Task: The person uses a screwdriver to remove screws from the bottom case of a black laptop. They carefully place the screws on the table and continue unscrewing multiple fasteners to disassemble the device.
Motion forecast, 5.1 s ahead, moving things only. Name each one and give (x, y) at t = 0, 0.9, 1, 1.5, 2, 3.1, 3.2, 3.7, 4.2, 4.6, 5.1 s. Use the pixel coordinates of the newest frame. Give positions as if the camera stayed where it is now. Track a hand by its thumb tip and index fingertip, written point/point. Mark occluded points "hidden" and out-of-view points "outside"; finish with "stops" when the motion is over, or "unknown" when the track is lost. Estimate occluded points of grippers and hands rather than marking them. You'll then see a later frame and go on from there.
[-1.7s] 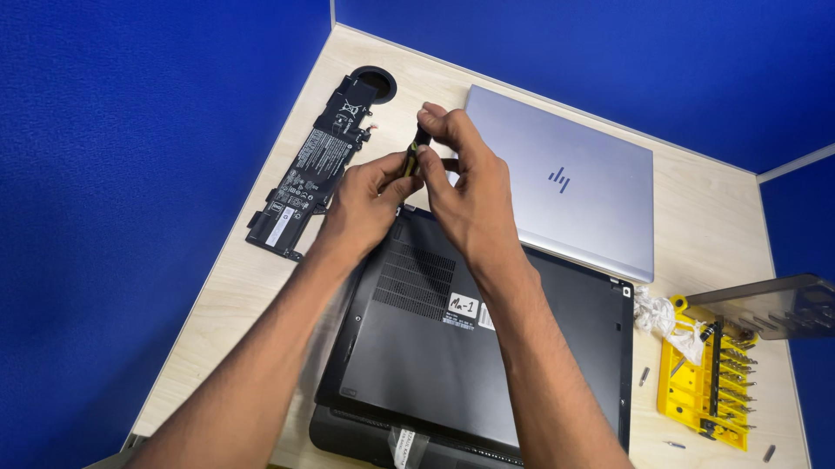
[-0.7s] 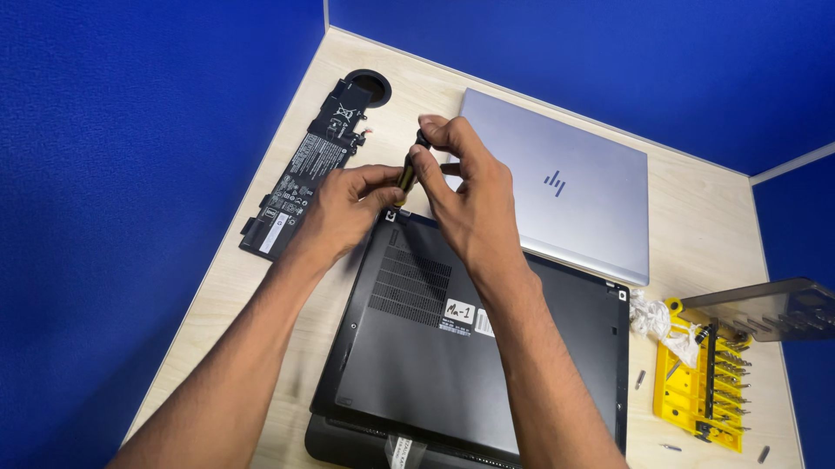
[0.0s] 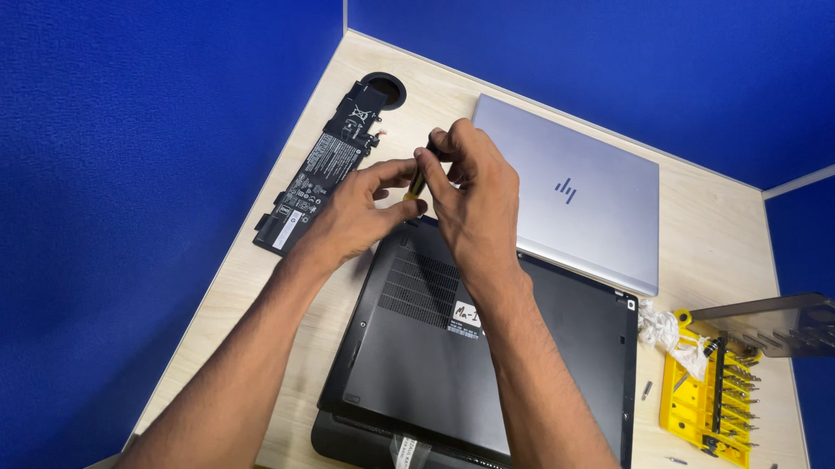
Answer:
left hand: (416, 207)/(414, 172) (410, 208)/(414, 177) (415, 211)/(414, 184) (414, 205)/(414, 183) (412, 204)/(417, 192) (412, 211)/(410, 195) stops
right hand: (419, 153)/(446, 156) (412, 154)/(443, 159) (408, 156)/(443, 158) (413, 158)/(443, 158) (421, 158)/(440, 170) (410, 163)/(439, 164) (413, 153)/(437, 153) (416, 152)/(441, 161) (407, 155)/(428, 158) (403, 159)/(425, 147) (408, 153)/(424, 158)

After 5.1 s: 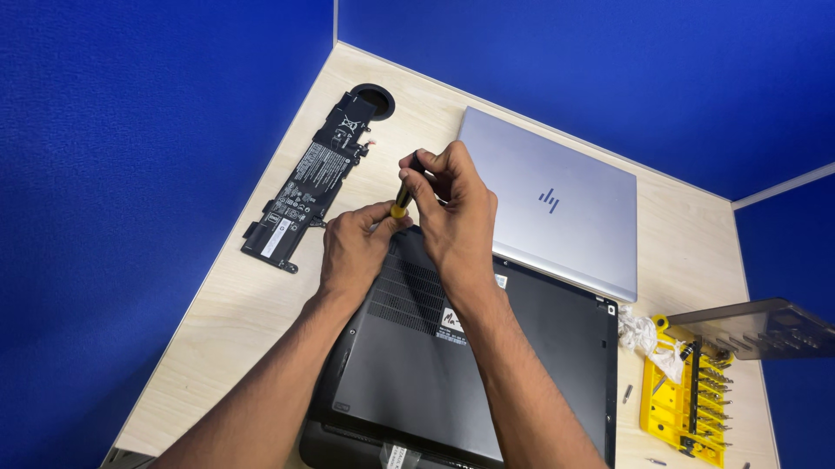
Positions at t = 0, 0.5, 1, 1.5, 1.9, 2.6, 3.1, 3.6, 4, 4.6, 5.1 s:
yellow and black screwdriver: (404, 194) (408, 200) (409, 191) (417, 200) (406, 196) (415, 195) (531, 217) (608, 382) outside outside outside
left hand: (403, 220)/(403, 211) (405, 222)/(409, 217) (406, 219)/(410, 214) (406, 236)/(405, 217) (417, 245)/(407, 215) (417, 245)/(406, 213) (416, 246)/(411, 220) (580, 359)/(590, 337) outside outside outside
right hand: (407, 171)/(423, 176) (408, 172)/(424, 185) (409, 180)/(426, 154) (413, 178)/(446, 170) (407, 181)/(422, 163) (414, 179)/(437, 164) (562, 193)/(601, 193) (643, 348)/(668, 334) (754, 459)/(745, 464) outside outside

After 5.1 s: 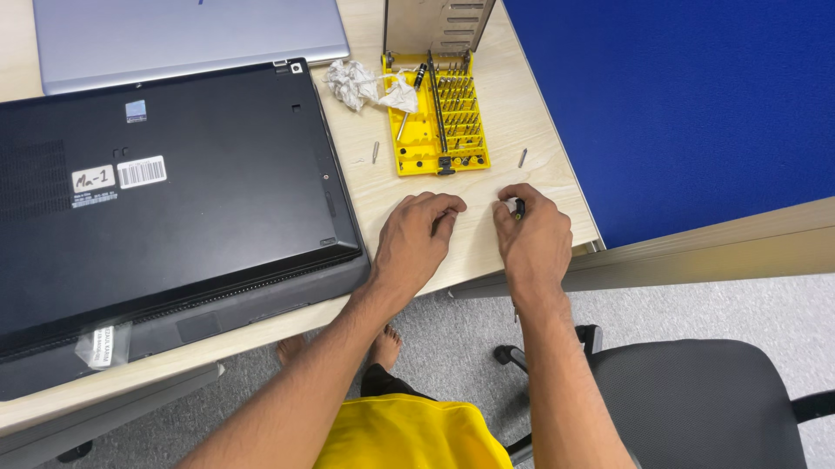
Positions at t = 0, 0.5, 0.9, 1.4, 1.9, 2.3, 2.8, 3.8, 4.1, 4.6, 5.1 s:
yellow and black screwdriver: (517, 250) (525, 258) (512, 250) (484, 246) (476, 234) (472, 144) (457, 110) (446, 109) (434, 107) (426, 103) (427, 112)
tiny black screw: (494, 202) (494, 202) (488, 207) (443, 186) (429, 169) (395, 138) (377, 131) (368, 135) (365, 144) (353, 133) (342, 135)
left hand: (452, 218)/(458, 208) (445, 214)/(452, 206) (440, 217)/(448, 208) (439, 180)/(451, 184) (425, 169)/(435, 171) (389, 132)/(402, 141) (368, 130)/(385, 133) (360, 133)/(375, 140) (362, 137)/(379, 147) (349, 134)/(361, 137) (329, 141)/(338, 136)
right hand: (496, 203)/(505, 195) (498, 213)/(514, 202) (489, 207)/(494, 206) (445, 188)/(446, 187) (437, 172)/(432, 165) (514, 125)/(531, 98) (495, 85)/(513, 53) (482, 83)/(495, 48) (436, 76)/(483, 33) (446, 80)/(482, 32) (459, 88)/(488, 55)

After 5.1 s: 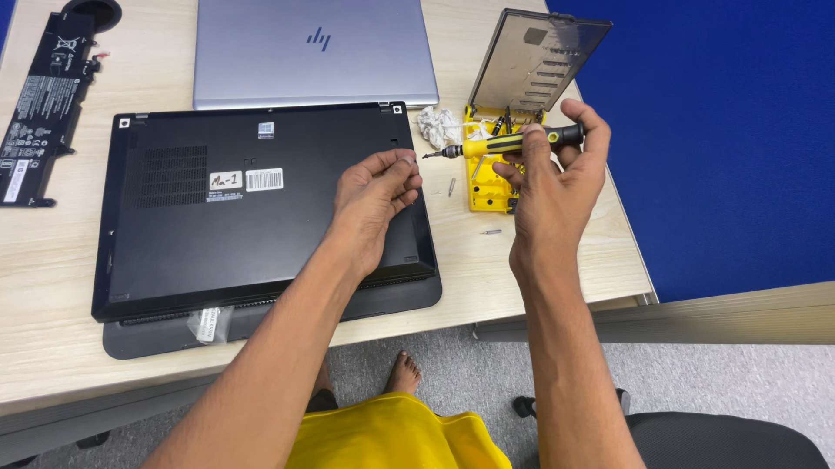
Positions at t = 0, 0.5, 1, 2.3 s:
yellow and black screwdriver: (504, 143) (485, 169) (473, 173) (440, 161)
tiny black screw: (425, 156) (427, 190) (420, 193) hidden
left hand: (411, 161)/(418, 158) (373, 154)/(380, 150) (376, 158)/(382, 156) (433, 181)/(433, 161)
right hand: (536, 125)/(562, 102) (501, 153)/(526, 122) (483, 160)/(506, 128) (438, 144)/(460, 136)

